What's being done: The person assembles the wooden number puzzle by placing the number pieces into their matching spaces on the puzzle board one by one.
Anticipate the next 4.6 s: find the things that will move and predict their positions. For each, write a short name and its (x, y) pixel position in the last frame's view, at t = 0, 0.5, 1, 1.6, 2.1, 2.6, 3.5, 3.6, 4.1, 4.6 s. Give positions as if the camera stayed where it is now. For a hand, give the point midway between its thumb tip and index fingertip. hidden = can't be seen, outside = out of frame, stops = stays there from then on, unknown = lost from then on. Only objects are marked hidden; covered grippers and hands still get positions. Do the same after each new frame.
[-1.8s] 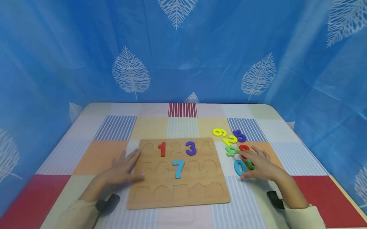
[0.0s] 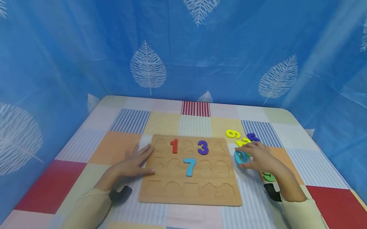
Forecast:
light blue number 0 piece: (241, 157) (210, 137) (180, 134) (162, 142) (160, 145) stops
right hand: (239, 158) (210, 138) (178, 135) (159, 143) (157, 146) (162, 148) (167, 147) (168, 146) (187, 142) (212, 138)

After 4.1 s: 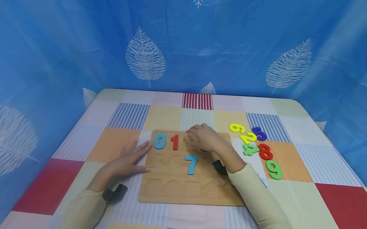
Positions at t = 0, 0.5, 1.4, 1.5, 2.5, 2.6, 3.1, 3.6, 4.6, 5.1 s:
yellow number 2 piece: (248, 137) (248, 137) (248, 136) (247, 137) (245, 136) (245, 136) (236, 133) (209, 124) (187, 140) (187, 142)
right hand: (189, 140) (216, 135) (249, 140) (250, 140) (247, 139) (247, 138) (237, 134) (210, 125) (186, 141) (186, 144)

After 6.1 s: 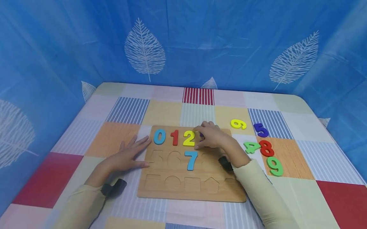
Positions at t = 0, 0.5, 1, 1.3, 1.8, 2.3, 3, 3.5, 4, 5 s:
green number 4 piece: (252, 148) (252, 148) (252, 148) (250, 147) (249, 145) (248, 148) (238, 139) (226, 137) (223, 140) (224, 141)
right hand: (195, 139) (224, 139) (246, 140) (250, 144) (249, 148) (249, 151) (239, 140) (227, 139) (224, 142) (232, 137)

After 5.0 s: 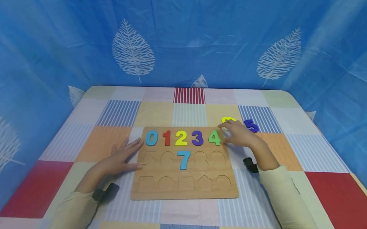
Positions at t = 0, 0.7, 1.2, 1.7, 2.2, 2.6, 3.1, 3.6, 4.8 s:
purple number 5 piece: (251, 126) (249, 125) (244, 130) (241, 132) (229, 133) (207, 131) (181, 130) (152, 150) (147, 161)
right hand: (222, 134) (246, 125) (244, 130) (241, 133) (229, 134) (206, 132) (178, 131) (150, 150) (146, 163)

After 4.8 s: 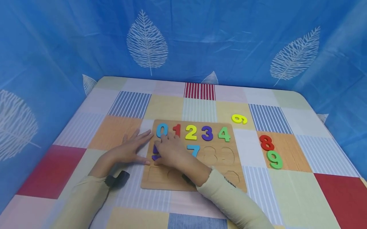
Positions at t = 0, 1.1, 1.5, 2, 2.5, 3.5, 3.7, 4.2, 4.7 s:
right hand: (155, 154) (156, 153) (166, 147) (194, 141) (232, 134) (236, 120) (237, 123) (241, 126) (237, 122)

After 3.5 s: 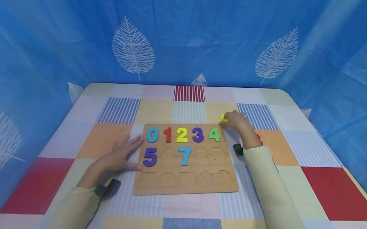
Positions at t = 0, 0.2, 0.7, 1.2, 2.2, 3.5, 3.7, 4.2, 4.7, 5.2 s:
yellow number 6 piece: (225, 118) (226, 119) (228, 124) (224, 122) (168, 149) (168, 156) stops
right hand: (225, 120) (226, 123) (230, 125) (226, 123) (168, 149) (188, 150) (204, 145) (232, 137) (251, 138) (252, 140)

